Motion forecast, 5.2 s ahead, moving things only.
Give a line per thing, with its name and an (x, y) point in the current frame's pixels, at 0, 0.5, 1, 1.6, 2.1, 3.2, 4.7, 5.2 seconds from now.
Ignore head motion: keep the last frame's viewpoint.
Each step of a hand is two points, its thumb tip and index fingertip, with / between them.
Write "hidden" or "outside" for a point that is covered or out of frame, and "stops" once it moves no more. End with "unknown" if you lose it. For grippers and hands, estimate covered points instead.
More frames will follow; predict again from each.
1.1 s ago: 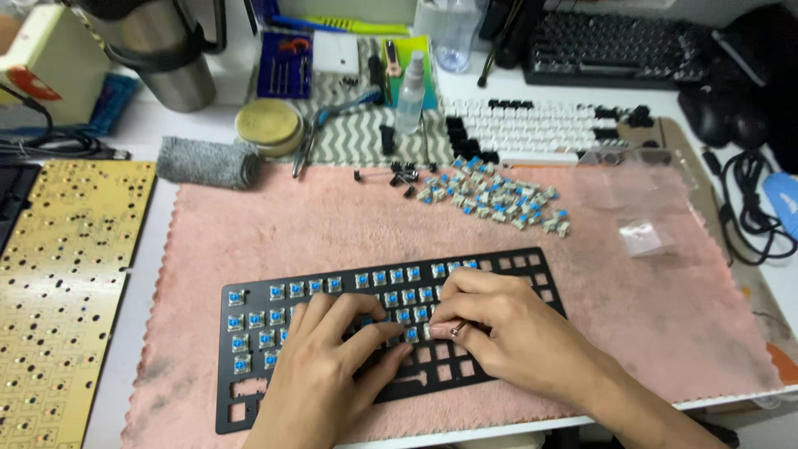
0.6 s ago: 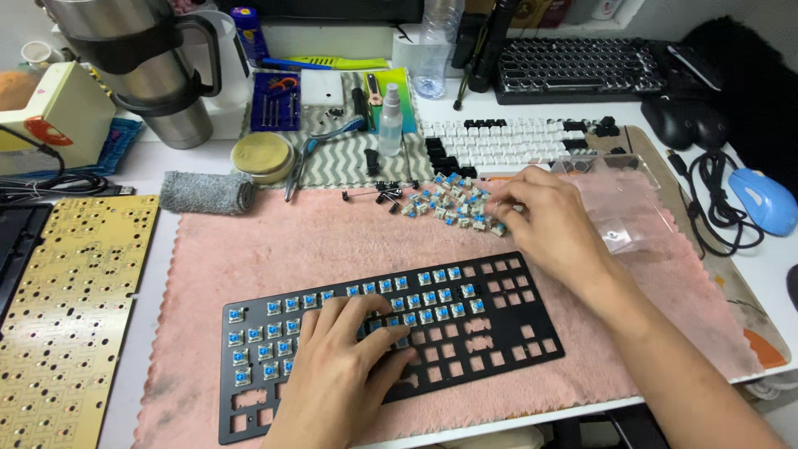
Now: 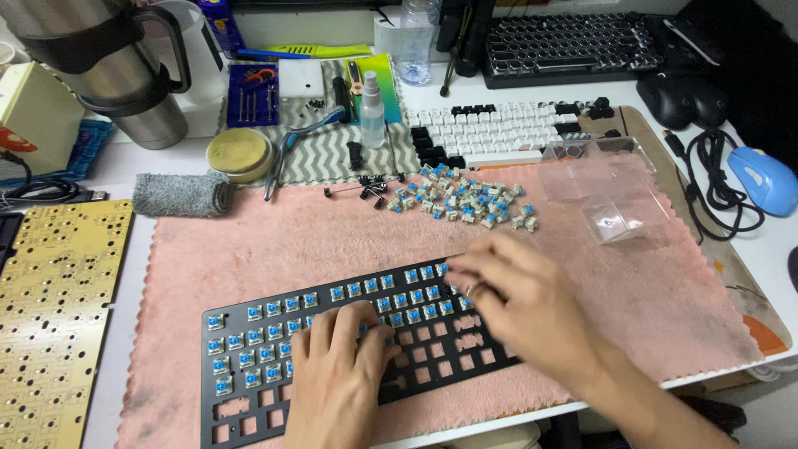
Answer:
blue keyboard switch: (385, 341) (382, 340) (394, 322) (436, 211) hidden hidden hidden hidden
blue keyboard switch: hidden hidden (368, 345) (368, 345) (367, 348) (452, 188) hidden hidden
blue keyboard switch: hidden hidden (350, 351) (350, 351) (350, 351) hidden (336, 343) (452, 202)
left hand: (398, 356)/(386, 342) (383, 353)/(377, 342) (389, 367)/(377, 341) (362, 371)/(344, 346) (342, 375)/(326, 361) (360, 360)/(345, 356) (302, 422)/(255, 404) unknown
right hand: (454, 288)/(447, 269) (396, 359)/(384, 349) (410, 338)/(399, 313) (441, 240)/(426, 227) (375, 362)/(372, 350) (448, 204)/(448, 182) (372, 356)/(342, 334) (472, 220)/(455, 206)

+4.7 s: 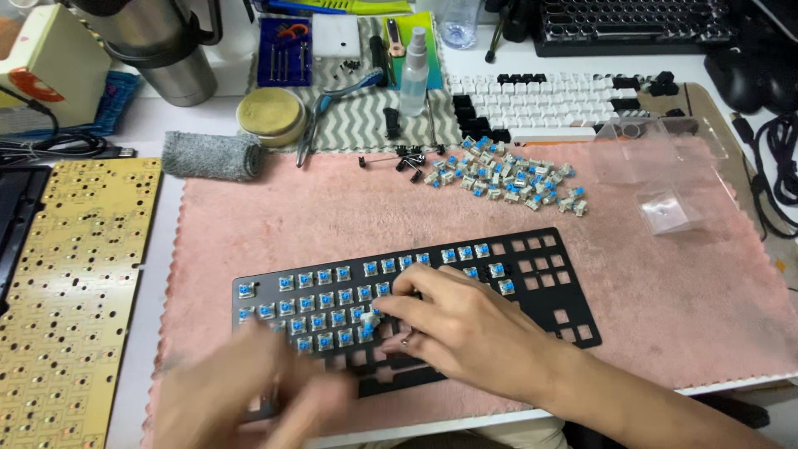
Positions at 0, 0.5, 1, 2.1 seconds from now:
pile of blue keyboard switches: (506, 177) (506, 177) (506, 177) (542, 161)
blue keyboard switch: (369, 321) (499, 180) hidden hidden
right hand: (407, 337)/(378, 313) (520, 201)/(502, 184) (576, 208)/(586, 170) (560, 194)/(560, 147)

